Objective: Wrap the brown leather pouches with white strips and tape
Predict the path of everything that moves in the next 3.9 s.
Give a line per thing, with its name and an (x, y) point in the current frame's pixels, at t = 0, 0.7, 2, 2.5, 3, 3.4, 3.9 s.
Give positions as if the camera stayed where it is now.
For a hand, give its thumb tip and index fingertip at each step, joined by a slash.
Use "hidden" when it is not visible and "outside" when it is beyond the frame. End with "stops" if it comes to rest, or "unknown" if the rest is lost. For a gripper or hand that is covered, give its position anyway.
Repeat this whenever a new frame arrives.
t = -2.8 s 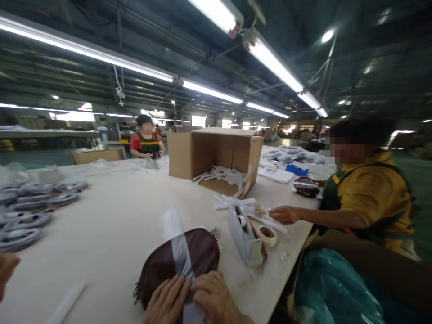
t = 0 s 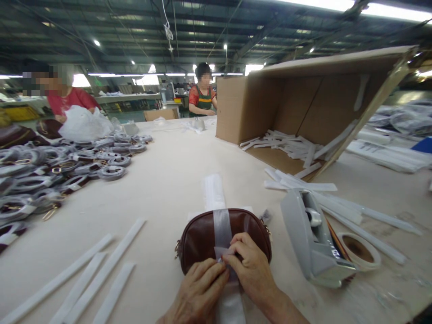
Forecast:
piece of clear tape: hidden hidden (342, 238) (295, 242) (254, 245) (223, 248) (225, 249)
right hand: (229, 253)/(229, 260) (229, 251)/(233, 256) (346, 245)/(335, 250) unknown

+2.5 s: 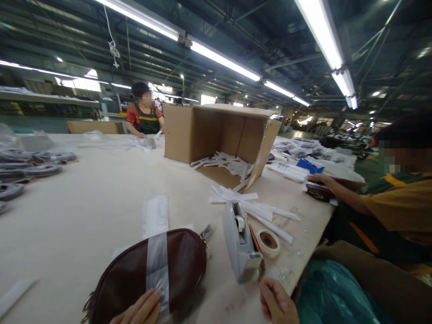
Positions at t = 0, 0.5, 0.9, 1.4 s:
piece of clear tape: (223, 249) (188, 265) (156, 280) (158, 281)

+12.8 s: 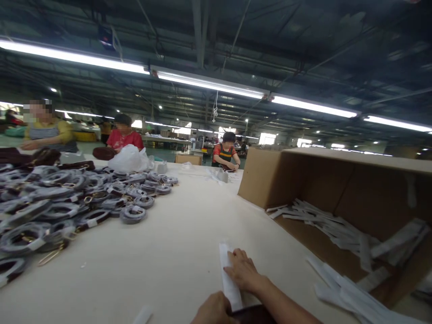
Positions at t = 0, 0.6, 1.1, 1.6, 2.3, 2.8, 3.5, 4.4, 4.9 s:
brown leather pouch: (248, 316) outside outside outside outside outside outside outside outside
white wrapping strip: (229, 274) (231, 283) outside outside outside outside outside outside outside
left hand: outside/(233, 322) outside outside outside outside outside outside outside outside
right hand: (227, 266)/(226, 259) (230, 262)/(235, 266) outside/(251, 291) outside outside outside unknown

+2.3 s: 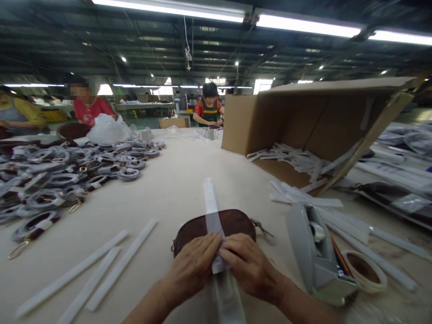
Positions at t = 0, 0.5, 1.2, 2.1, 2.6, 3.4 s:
right hand: (235, 267)/(221, 260) (234, 295)/(221, 280) (245, 310)/(233, 297) (241, 256)/(229, 245) (244, 249)/(232, 236) (248, 255)/(235, 243)

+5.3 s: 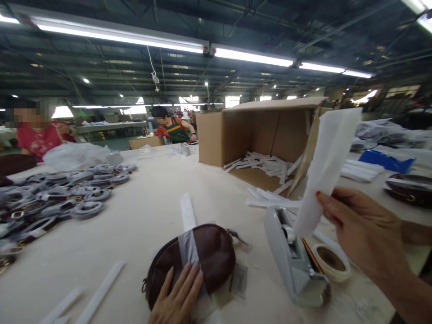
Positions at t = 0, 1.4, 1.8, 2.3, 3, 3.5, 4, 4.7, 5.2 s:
white wrapping strip: (327, 171) (214, 295) (204, 299) stops
right hand: (310, 203)/(311, 197) (232, 299)/(222, 289) (226, 282)/(214, 273) (228, 283)/(212, 276) (228, 284)/(213, 278) (228, 284)/(213, 280) (217, 318)/outside (224, 312)/(207, 307) (212, 298)/(205, 300)

